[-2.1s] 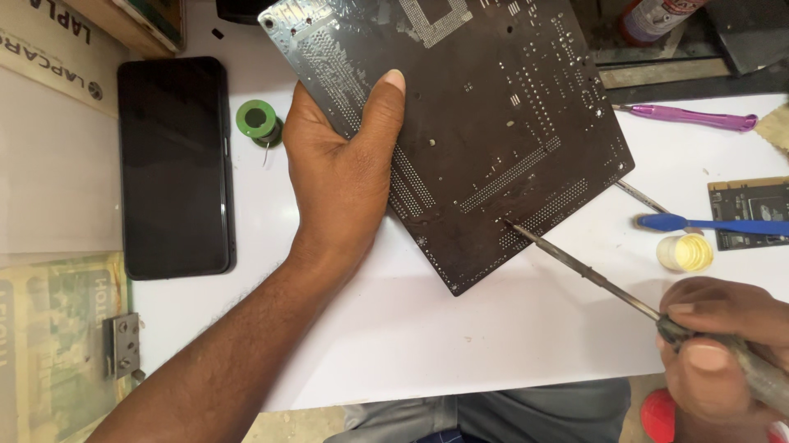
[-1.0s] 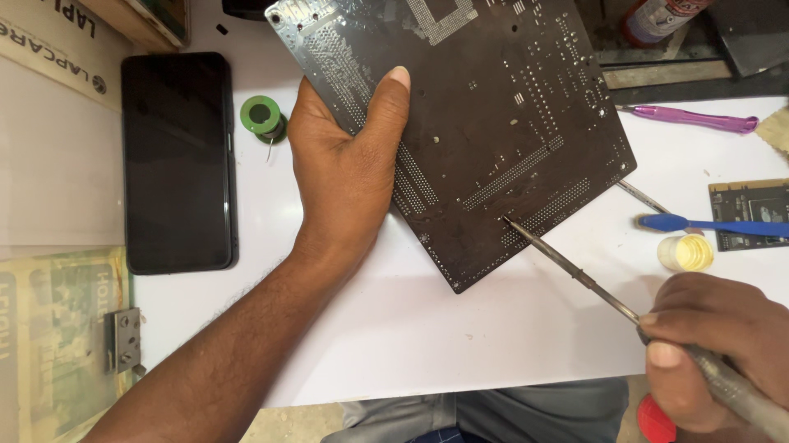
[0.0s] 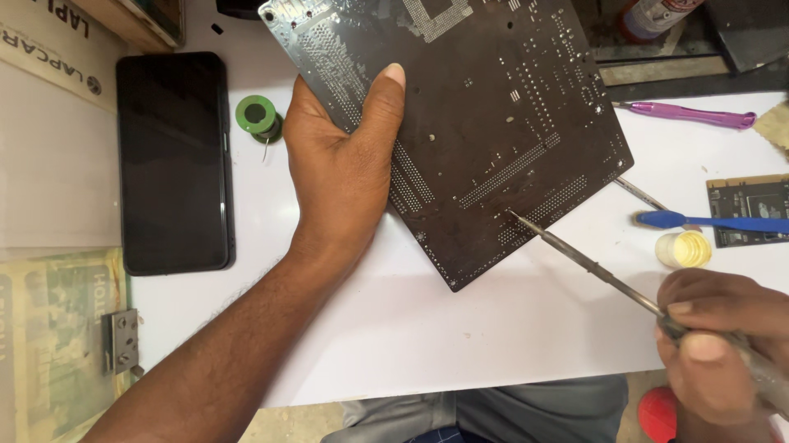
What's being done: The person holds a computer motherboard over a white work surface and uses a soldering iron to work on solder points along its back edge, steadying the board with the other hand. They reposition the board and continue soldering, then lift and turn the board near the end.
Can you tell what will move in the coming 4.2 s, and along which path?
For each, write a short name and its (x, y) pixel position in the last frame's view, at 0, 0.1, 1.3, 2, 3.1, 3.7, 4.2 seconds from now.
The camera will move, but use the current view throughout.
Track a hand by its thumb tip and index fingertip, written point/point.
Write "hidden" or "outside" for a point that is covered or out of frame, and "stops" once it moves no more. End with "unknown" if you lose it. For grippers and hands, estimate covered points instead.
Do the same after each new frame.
right hand: (689, 332)/(698, 306) (690, 333)/(696, 307) (693, 330)/(690, 304) (683, 335)/(688, 313) (684, 328)/(695, 307) (691, 329)/(700, 309) (694, 333)/(711, 316)

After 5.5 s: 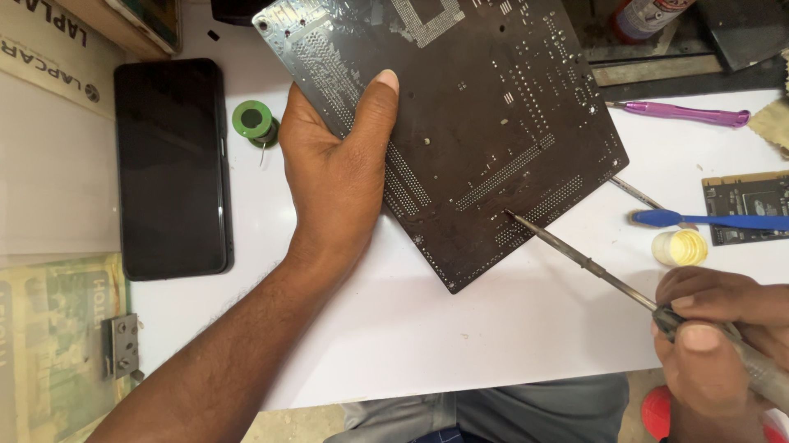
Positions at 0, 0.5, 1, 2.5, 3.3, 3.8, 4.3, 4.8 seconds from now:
dark computer motherboard: (456, 110) (457, 109) (463, 108) outside outside outside (621, 172) (487, 218)
soldering iron: (662, 315) (662, 308) (656, 319) outside outside outside outside outside
left hand: (381, 86)/(382, 75) (382, 85)/(384, 74) (391, 96)/(386, 71) outside outside outside/(696, 92) (622, 338)/(632, 343) (498, 330)/(513, 314)
right hand: (695, 322)/(700, 298) (696, 311)/(694, 303) (692, 316)/(696, 311) outside outside outside outside outside/(773, 386)

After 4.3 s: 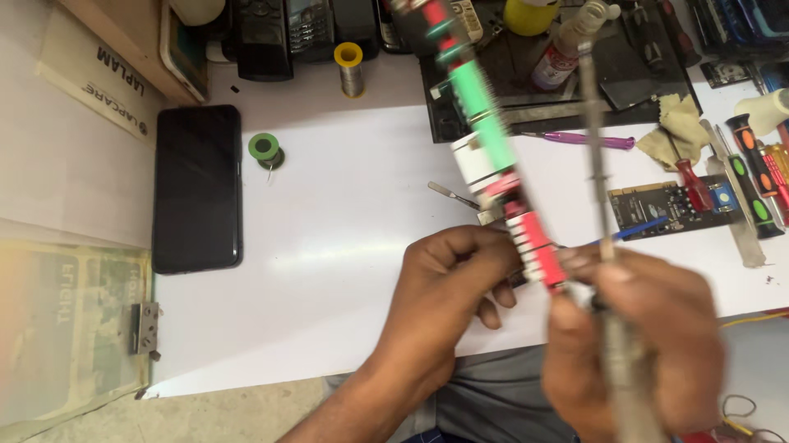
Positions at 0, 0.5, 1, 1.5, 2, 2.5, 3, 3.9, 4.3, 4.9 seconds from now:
dark computer motherboard: (491, 141) (432, 196) (429, 194) (436, 194) (425, 194) stops
soldering iron: (611, 289) (672, 307) (658, 314) (671, 302) (644, 294) (646, 315) (640, 366) (643, 376) (644, 382) (647, 390)
left hand: (511, 252)/(522, 260) (443, 275)/(456, 269) (433, 272)/(449, 263) (446, 278)/(446, 249) (435, 275)/(440, 252) stops
right hand: (566, 309)/(621, 289) (678, 309)/(652, 316) (695, 335)/(673, 312) (718, 306)/(674, 304) (687, 282)/(645, 285) (695, 298)/(654, 313) (639, 338)/(620, 371) (628, 379)/(648, 366) (645, 361)/(647, 372) (612, 354)/(651, 380)

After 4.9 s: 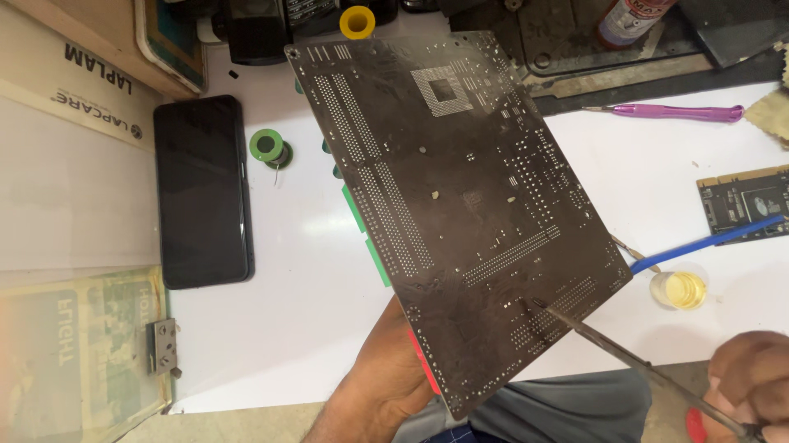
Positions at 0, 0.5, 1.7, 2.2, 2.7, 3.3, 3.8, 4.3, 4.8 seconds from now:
soldering iron: (737, 426) (726, 424) (705, 417) (704, 416) (712, 416) (714, 412) (715, 410) (718, 405) (721, 401)
left hand: (470, 303)/(479, 271) (469, 305)/(478, 271) (461, 302)/(470, 278) (459, 300)/(466, 271) (461, 299)/(460, 267) (461, 298)/(464, 267) (463, 296)/(466, 265) (469, 292)/(478, 265) (469, 294)/(474, 264)
right hand: (693, 379)/(743, 413) (703, 403)/(739, 408) (699, 420)/(728, 408) (694, 422)/(728, 409) (684, 402)/(730, 401) (729, 442)/(733, 401) (731, 442)/(732, 397) unknown

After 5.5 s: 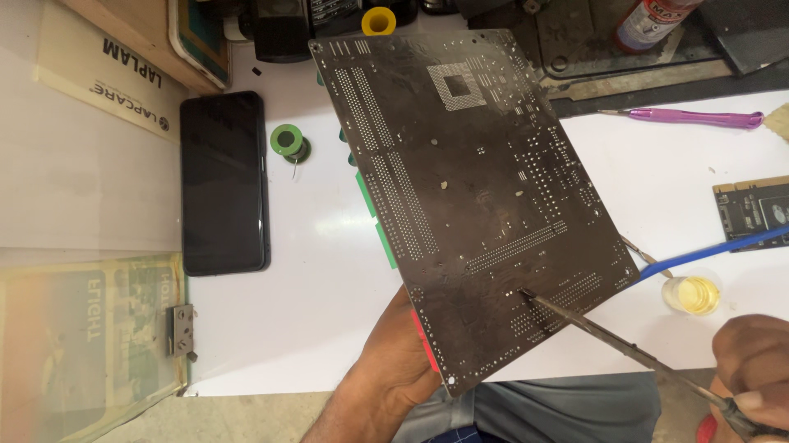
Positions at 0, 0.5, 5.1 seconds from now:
dark computer motherboard: (472, 191) (473, 187) (496, 153)
left hand: (472, 291)/(477, 259) (473, 287)/(476, 256) (493, 231)/(509, 215)
right hand: (721, 399)/(743, 391) (740, 427)/(742, 389) unknown

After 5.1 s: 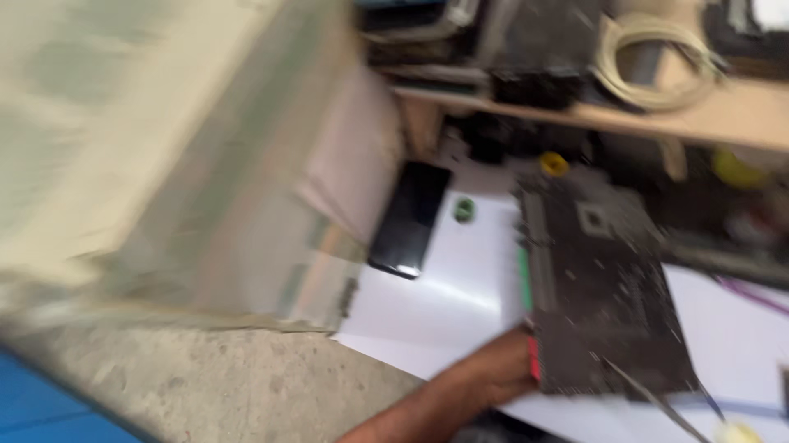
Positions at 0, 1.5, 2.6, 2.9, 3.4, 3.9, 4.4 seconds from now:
dark computer motherboard: (594, 289) (541, 288) stops
left hand: (575, 340)/(589, 335) (516, 357)/(526, 358) (526, 360)/(535, 362) stops

